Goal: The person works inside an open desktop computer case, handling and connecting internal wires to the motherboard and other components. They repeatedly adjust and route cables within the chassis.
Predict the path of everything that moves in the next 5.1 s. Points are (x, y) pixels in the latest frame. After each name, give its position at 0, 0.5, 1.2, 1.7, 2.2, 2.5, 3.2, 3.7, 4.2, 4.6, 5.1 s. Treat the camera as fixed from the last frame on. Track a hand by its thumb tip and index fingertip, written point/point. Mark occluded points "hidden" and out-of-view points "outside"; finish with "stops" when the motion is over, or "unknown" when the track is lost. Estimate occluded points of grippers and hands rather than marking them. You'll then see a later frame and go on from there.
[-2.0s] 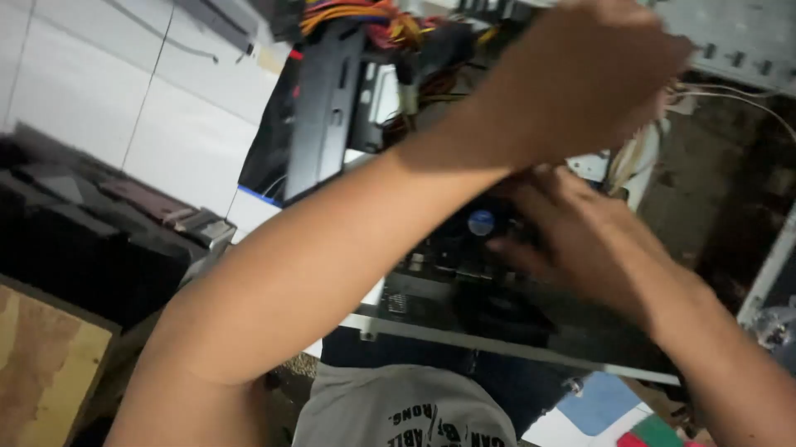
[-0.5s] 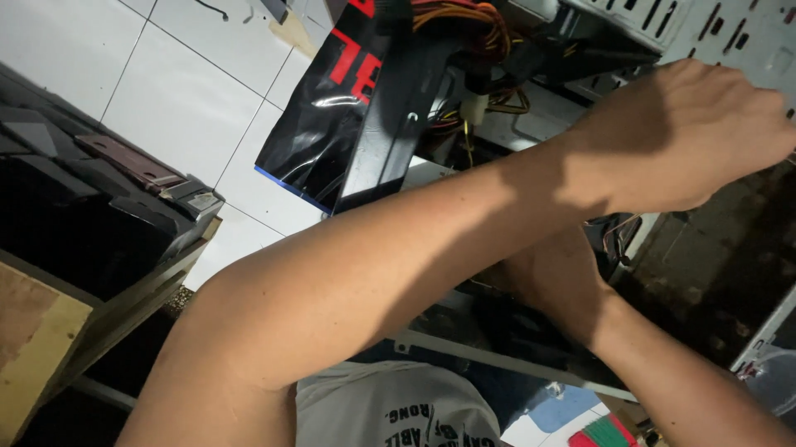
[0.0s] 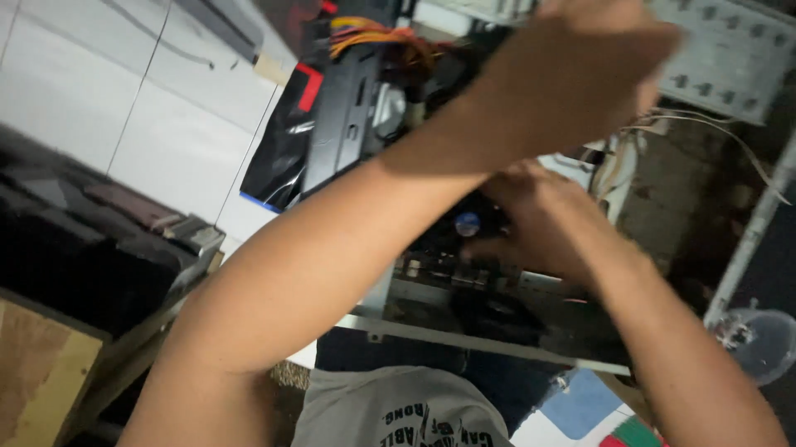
bundle of multicolored ribbon wires with black connectors: (614, 159) (655, 214) (653, 172) (655, 153) (666, 148) (694, 136) (698, 132) (705, 131) (694, 148) (667, 176) (667, 167)
left hand: (640, 53)/(632, 73) (709, 30)/(604, 50) (646, 97)/(660, 98) (596, 198)/(649, 160) (683, 133)/(687, 126) (702, 59)/(701, 63) (671, 52)/(678, 65) (652, 63)/(657, 70) (623, 122)/(638, 130) (612, 126)/(668, 146) (639, 122)/(681, 129)
right hand: (470, 257)/(461, 174) (664, 128)/(670, 142) (601, 163)/(601, 162) (684, 112)/(658, 133) (685, 113)/(653, 141) (675, 143)/(681, 137) (619, 199)/(614, 196) (658, 169)/(639, 160) (701, 172)/(671, 148) (645, 178)/(640, 176) (675, 162)/(647, 140)

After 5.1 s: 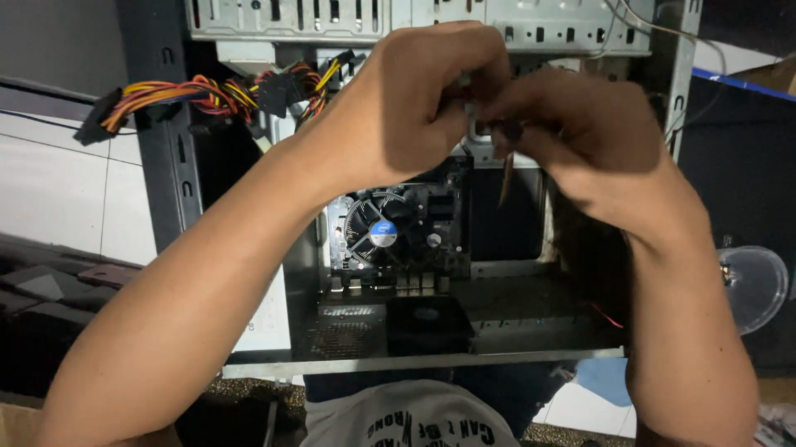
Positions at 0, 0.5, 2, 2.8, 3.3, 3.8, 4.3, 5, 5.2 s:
bundle of multicolored ribbon wires with black connectors: (505, 143) (507, 153) (510, 158) (496, 163) (499, 154) (497, 155) (483, 164) (492, 160) (457, 195)
left hand: (443, 108)/(481, 106) (538, 125)/(535, 102) (525, 155)/(531, 133) (494, 150)/(455, 149) (484, 171)/(488, 168) (485, 168)/(496, 165) (489, 161)/(430, 165) (450, 150)/(468, 161) (436, 158)/(479, 152)
right hand: (528, 131)/(493, 115) (512, 128)/(513, 87) (543, 141)/(560, 125) (523, 163)/(526, 145) (528, 167)/(528, 160) (526, 166)/(527, 162) (497, 175)/(493, 165) (528, 275)/(528, 297) (471, 300)/(455, 304)

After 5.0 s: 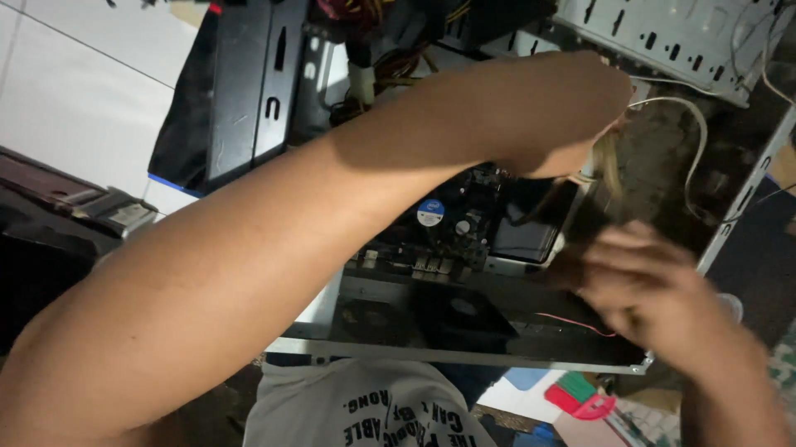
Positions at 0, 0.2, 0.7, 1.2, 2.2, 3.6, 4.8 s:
bundle of multicolored ribbon wires with black connectors: (602, 161) (537, 186) (525, 200) (521, 200) (526, 175) (526, 178) (531, 174)
left hand: (561, 138)/(577, 155) (536, 142)/(576, 147) (533, 158)/(552, 177) (539, 156)/(565, 161) (516, 142)/(572, 123) (531, 140)/(553, 146) (522, 135)/(542, 149)
right hand: (592, 284)/(594, 307) (515, 295)/(499, 296) (505, 263)/(495, 276) (491, 257)/(480, 260) (496, 257)/(483, 262) (492, 255)/(468, 251) (508, 266)/(470, 252)

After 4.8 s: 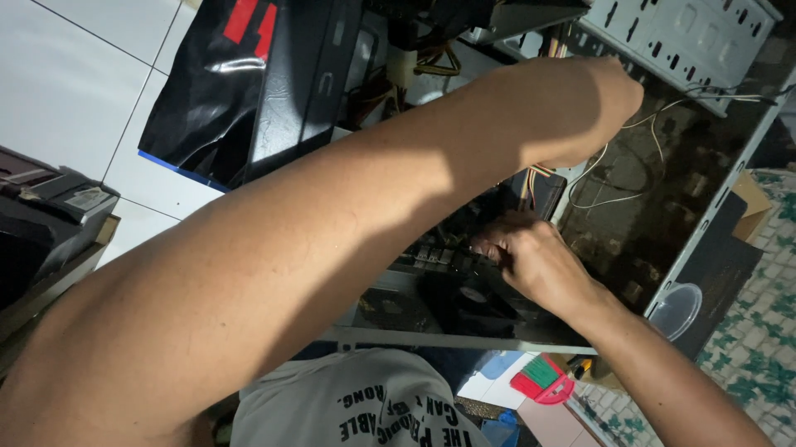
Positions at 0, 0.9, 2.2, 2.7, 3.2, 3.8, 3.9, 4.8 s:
left hand: (533, 134)/(550, 149) (545, 136)/(558, 153) (533, 137)/(537, 143) (544, 132)/(560, 156) (520, 146)/(552, 140) (531, 132)/(534, 136) (525, 132)/(545, 132) (531, 138)/(556, 138)
right hand: (508, 260)/(472, 247) (510, 257)/(481, 244) (506, 253)/(471, 244) (504, 253)/(482, 258) (512, 259)/(477, 243) (484, 254)/(475, 254) (484, 254)/(475, 252) (515, 263)/(481, 251)

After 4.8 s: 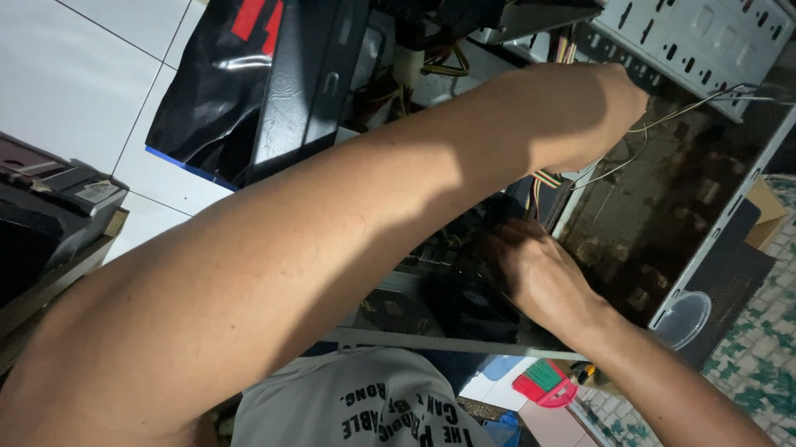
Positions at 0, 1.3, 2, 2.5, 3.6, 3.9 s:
left hand: (540, 139)/(566, 139) (546, 141)/(526, 138) (580, 131)/(574, 147) (520, 141)/(552, 102) (545, 136)/(584, 134) (537, 138)/(566, 139)
right hand: (521, 265)/(487, 252) (528, 262)/(487, 251) (533, 279)/(527, 284) (514, 268)/(523, 282) (518, 265)/(489, 254) (507, 264)/(496, 273)

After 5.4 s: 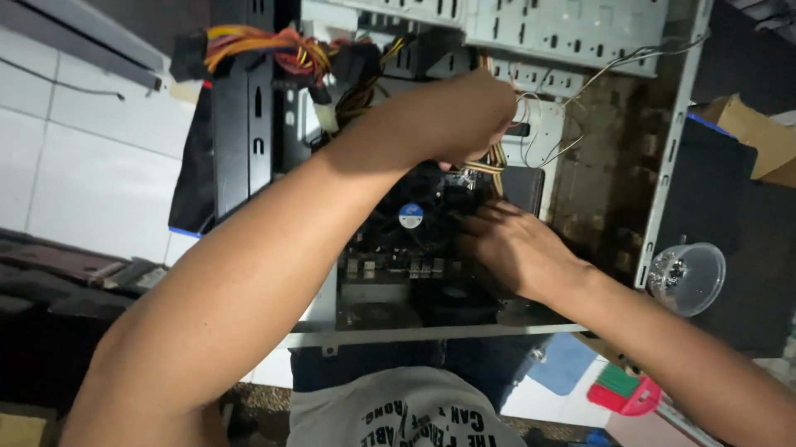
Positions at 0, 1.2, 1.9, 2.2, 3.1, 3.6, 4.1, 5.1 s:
bundle of multicolored ribbon wires with black connectors: (490, 161) (509, 143) (516, 143) (529, 146) (508, 135) (548, 138) (584, 135) (591, 110)
left hand: (458, 157)/(459, 163) (478, 254)/(461, 261) (481, 253)/(471, 264) (472, 226)/(492, 235) (441, 205)/(444, 224) (520, 232)/(518, 236) (577, 228)/(585, 233) (602, 192)/(599, 187)
right hand: (468, 257)/(467, 253) (614, 290)/(611, 286) (608, 295)/(609, 288) (613, 297)/(603, 290) (606, 301)/(593, 307) (616, 304)/(603, 302) (612, 307)/(595, 295) (611, 304)/(595, 298)

